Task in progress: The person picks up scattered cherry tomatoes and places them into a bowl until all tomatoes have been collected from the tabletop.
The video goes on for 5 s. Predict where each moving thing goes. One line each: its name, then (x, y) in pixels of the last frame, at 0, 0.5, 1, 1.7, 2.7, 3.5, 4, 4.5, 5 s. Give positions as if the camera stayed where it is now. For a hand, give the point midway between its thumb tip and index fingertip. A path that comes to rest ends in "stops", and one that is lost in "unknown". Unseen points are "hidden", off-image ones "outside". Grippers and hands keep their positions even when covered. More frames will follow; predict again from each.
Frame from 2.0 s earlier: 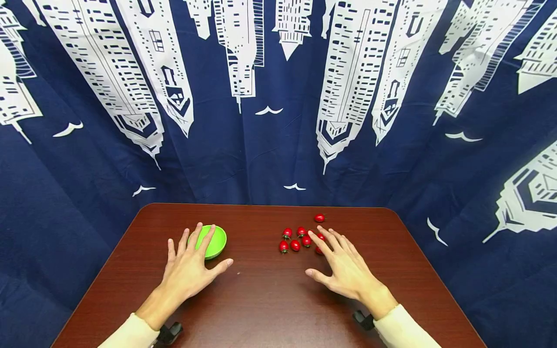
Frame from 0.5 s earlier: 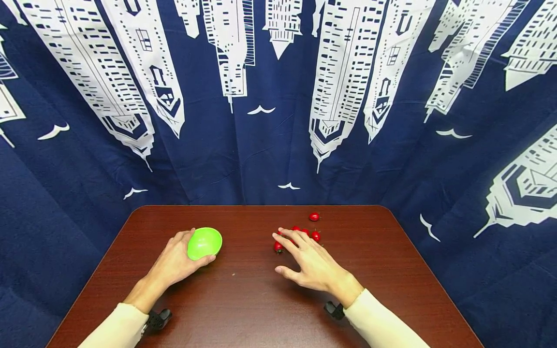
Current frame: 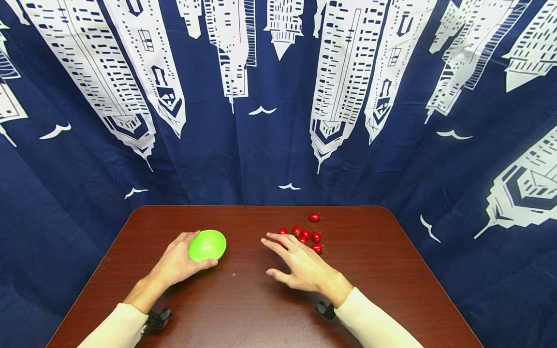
small green bowl: (207, 246) (213, 251) (220, 256) (229, 263) (241, 271) (256, 273) stops
left hand: (215, 247) (221, 252) (228, 257) (237, 264) (247, 272) (262, 275) stops
right hand: (271, 256) (259, 261) (252, 266) (253, 275) (267, 279) (281, 280) (286, 279) (288, 274) (300, 258)

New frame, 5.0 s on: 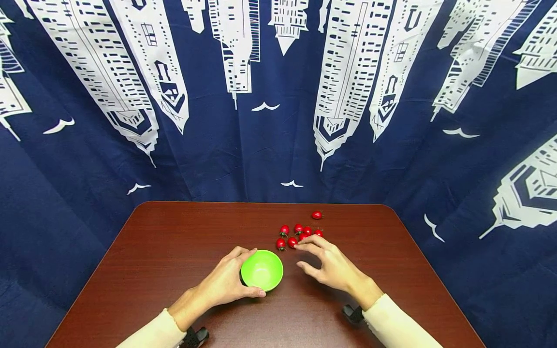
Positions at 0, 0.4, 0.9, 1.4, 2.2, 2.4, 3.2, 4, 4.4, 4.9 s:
red cherry tomato: (319, 247) (319, 247) (319, 247) (319, 247) (319, 247) (318, 247) (318, 247) (312, 246) (305, 247) (293, 248)
right hand: (302, 256) (315, 247) (323, 243) (323, 245) (322, 247) (322, 247) (323, 248) (316, 248) (309, 249) (297, 251)

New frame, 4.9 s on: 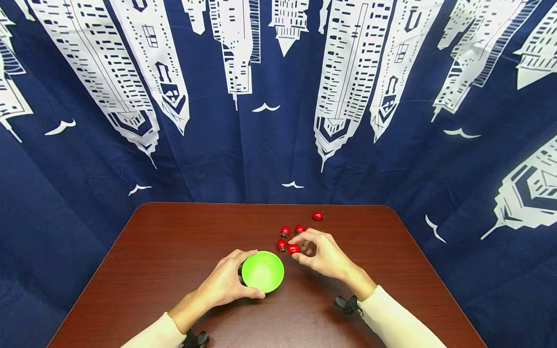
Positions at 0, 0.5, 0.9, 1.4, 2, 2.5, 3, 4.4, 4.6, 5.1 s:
red cherry tomato: (293, 248) (278, 252) (271, 254) (265, 258) (261, 262) (262, 277) stops
right hand: (298, 252) (283, 254) (276, 257) (270, 260) (267, 262) (268, 261) (271, 258) (308, 238) (313, 236) (319, 235)

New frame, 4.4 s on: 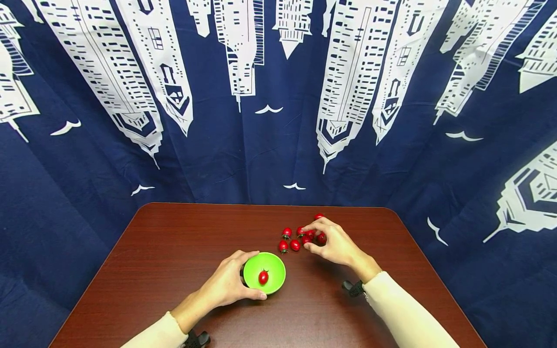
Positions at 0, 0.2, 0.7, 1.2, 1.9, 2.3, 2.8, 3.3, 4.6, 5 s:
red cherry tomato: (321, 238) (321, 238) (321, 238) (321, 238) (322, 239) (323, 238) (319, 237) (310, 236) (278, 251) (272, 258)
right hand: (309, 239) (315, 237) (320, 237) (322, 238) (325, 241) (325, 240) (322, 238) (313, 238) (280, 255) (274, 262)

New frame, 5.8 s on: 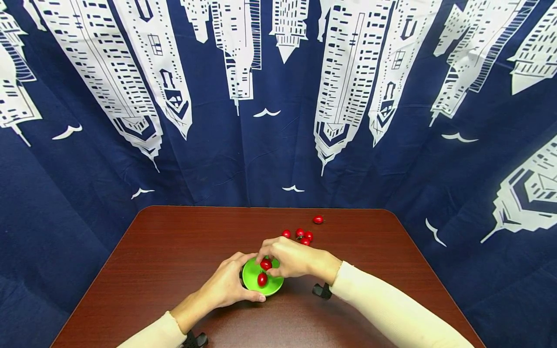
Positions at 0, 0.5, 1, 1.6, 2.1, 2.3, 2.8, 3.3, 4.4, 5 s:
right hand: (268, 269) (267, 269) (267, 269) (271, 261) (279, 249) (284, 245) (298, 232) (310, 223) (321, 219) (320, 222)

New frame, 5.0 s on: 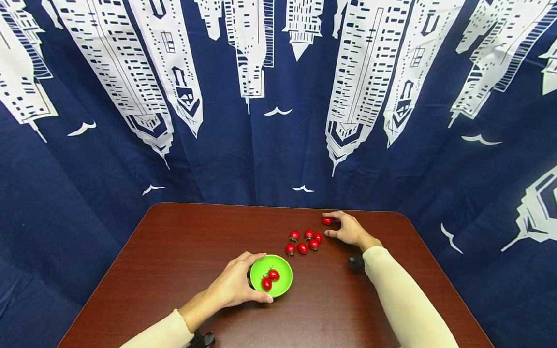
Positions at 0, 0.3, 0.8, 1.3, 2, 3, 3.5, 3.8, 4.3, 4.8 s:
red cherry tomato: (327, 221) (328, 224) (328, 225) (328, 224) (325, 219) (317, 222) (307, 229) (303, 235) (294, 246) (285, 256)
right hand: (330, 223) (332, 225) (334, 225) (334, 225) (331, 221) (322, 223) (314, 229) (309, 235) (300, 246) (292, 256)

